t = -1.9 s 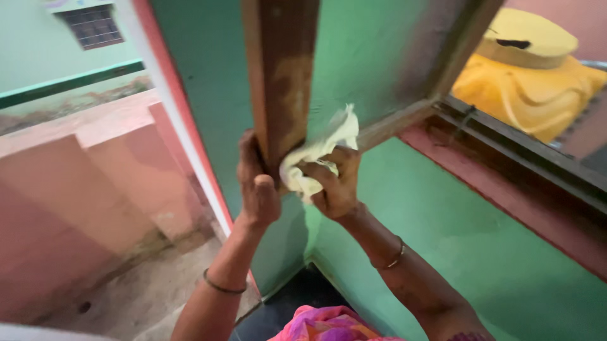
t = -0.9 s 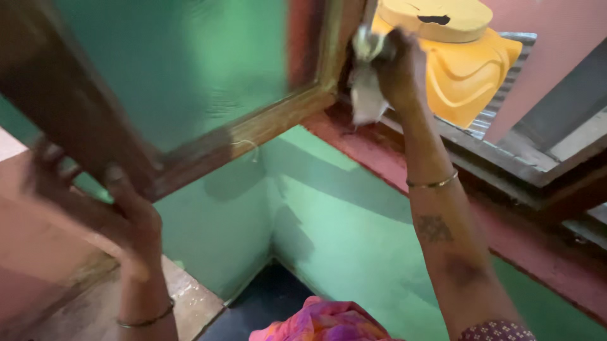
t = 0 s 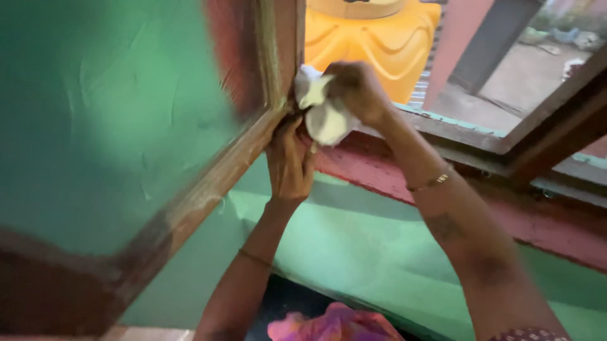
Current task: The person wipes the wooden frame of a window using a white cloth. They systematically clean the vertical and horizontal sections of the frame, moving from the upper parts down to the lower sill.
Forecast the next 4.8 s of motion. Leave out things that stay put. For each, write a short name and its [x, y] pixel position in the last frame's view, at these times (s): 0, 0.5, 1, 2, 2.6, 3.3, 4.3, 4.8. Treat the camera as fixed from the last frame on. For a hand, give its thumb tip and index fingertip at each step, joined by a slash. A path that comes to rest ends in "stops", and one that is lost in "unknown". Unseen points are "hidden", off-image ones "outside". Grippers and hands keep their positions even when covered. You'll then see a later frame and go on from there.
white cloth: [322, 106] [400, 119] [481, 126] outside [550, 156] outside outside outside
left hand: [312, 145]/[298, 116] [321, 151]/[318, 134] [388, 151]/[381, 126] [466, 146]/[453, 118] [468, 150]/[458, 125] [522, 167]/[506, 108] [522, 171]/[511, 112] [523, 171]/[511, 111]
right hand: [334, 87]/[320, 74] [420, 127]/[410, 112] [502, 143]/[496, 134] outside [539, 189]/[553, 158] outside outside [601, 177]/outside

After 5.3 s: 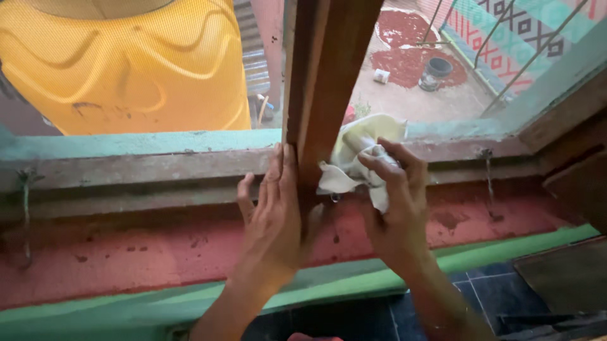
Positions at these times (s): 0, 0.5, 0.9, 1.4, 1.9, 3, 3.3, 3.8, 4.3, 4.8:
white cloth: [362, 156] [358, 171] [362, 171] [349, 182] [361, 163] [432, 164] [521, 123] [514, 137] [503, 142] [404, 163]
right hand: [357, 194]/[361, 162] [350, 211]/[353, 175] [350, 215]/[343, 181] [349, 214]/[345, 189] [361, 207]/[349, 182] [468, 171]/[462, 161] [510, 138]/[527, 126] [504, 165]/[513, 155] [497, 165]/[506, 152] [428, 185]/[416, 172]

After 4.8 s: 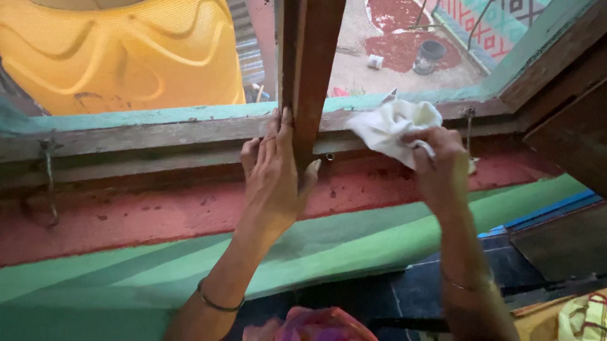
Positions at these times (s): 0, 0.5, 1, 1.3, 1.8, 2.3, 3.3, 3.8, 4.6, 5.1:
white cloth: [396, 128] [344, 140] outside [337, 134] [344, 160] outside outside [306, 135] [300, 107] [354, 134]
left hand: [315, 163]/[282, 109] [307, 168]/[284, 111] [308, 168]/[285, 107] [305, 168]/[285, 108] [335, 184]/[330, 127] outside [330, 21]/outside [308, 141]/[283, 95] [296, 117]/[274, 90] [310, 158]/[294, 128]
right hand: [420, 148]/[409, 136] [341, 162]/[337, 145] [372, 25]/outside [338, 142]/[339, 125] [348, 144]/[338, 125] [341, 139]/[346, 134] [339, 144]/[346, 141] [338, 146]/[343, 143] [337, 148]/[343, 147] [346, 145]/[376, 124]

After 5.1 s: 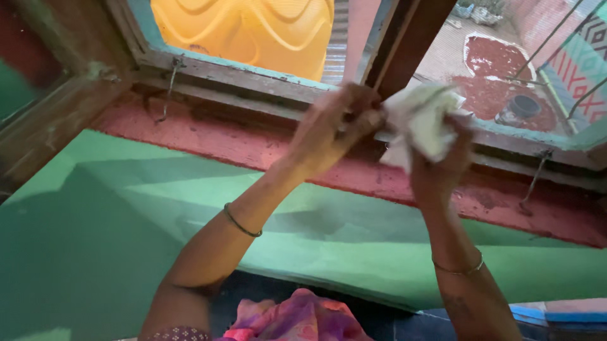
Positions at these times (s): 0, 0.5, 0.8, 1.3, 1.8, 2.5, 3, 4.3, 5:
white cloth: [419, 121] [420, 110] [405, 129] [399, 132] [423, 115] [410, 111] [431, 71] [436, 75] [392, 127]
left hand: [374, 122]/[368, 93] [360, 132]/[353, 89] [359, 134]/[353, 91] [360, 138]/[350, 96] [362, 137]/[352, 93] [352, 110]/[350, 100] [369, 137]/[373, 75] [376, 121]/[369, 60] [371, 145]/[391, 103]
right hand: [408, 131]/[444, 115] [417, 138]/[416, 114] [413, 145]/[409, 124] [417, 148]/[405, 134] [412, 130]/[421, 121] [408, 128]/[418, 113] [420, 88]/[433, 61] [404, 103]/[426, 70] [399, 144]/[396, 124]

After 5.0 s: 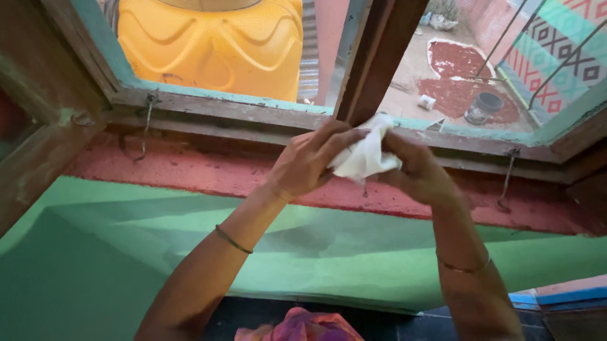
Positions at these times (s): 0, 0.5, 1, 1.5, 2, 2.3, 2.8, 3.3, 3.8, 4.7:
white cloth: [366, 152] [382, 75] [360, 73] [342, 119] [344, 138] [339, 140] [343, 120] [354, 103] [337, 96] [335, 110]
left hand: [349, 170]/[362, 130] [359, 103]/[355, 50] [354, 96]/[362, 44] [344, 125]/[347, 84] [336, 156]/[339, 118] [340, 163]/[333, 131] [337, 138]/[335, 108] [346, 119]/[334, 79] [338, 106]/[333, 72] [329, 140]/[332, 95]
right hand: [375, 166]/[370, 147] [379, 118]/[372, 106] [374, 115]/[383, 106] [369, 113]/[383, 107] [370, 113]/[382, 109] [366, 113]/[379, 112] [372, 114]/[378, 115] [378, 113]/[381, 111] [374, 109]/[377, 117] [372, 110]/[377, 119]

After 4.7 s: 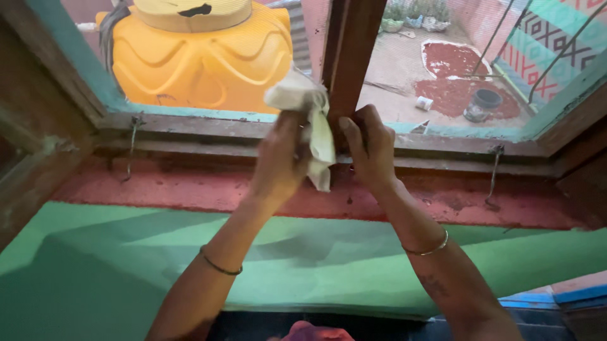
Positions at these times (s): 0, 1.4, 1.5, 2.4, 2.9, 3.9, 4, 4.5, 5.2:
white cloth: [308, 118] [360, 110] [366, 111] [342, 160] [350, 144] [359, 152] [361, 135] [354, 155] [354, 145]
left hand: [306, 148]/[303, 103] [323, 141]/[305, 93] [327, 139]/[304, 95] [324, 136]/[304, 98] stops
right hand: [346, 116]/[353, 124] [371, 112]/[384, 98] [367, 105]/[383, 93] [339, 169]/[344, 141] [343, 146]/[354, 128] [345, 152]/[352, 126] [349, 146]/[359, 120] [346, 151]/[351, 128] [347, 147]/[357, 124]

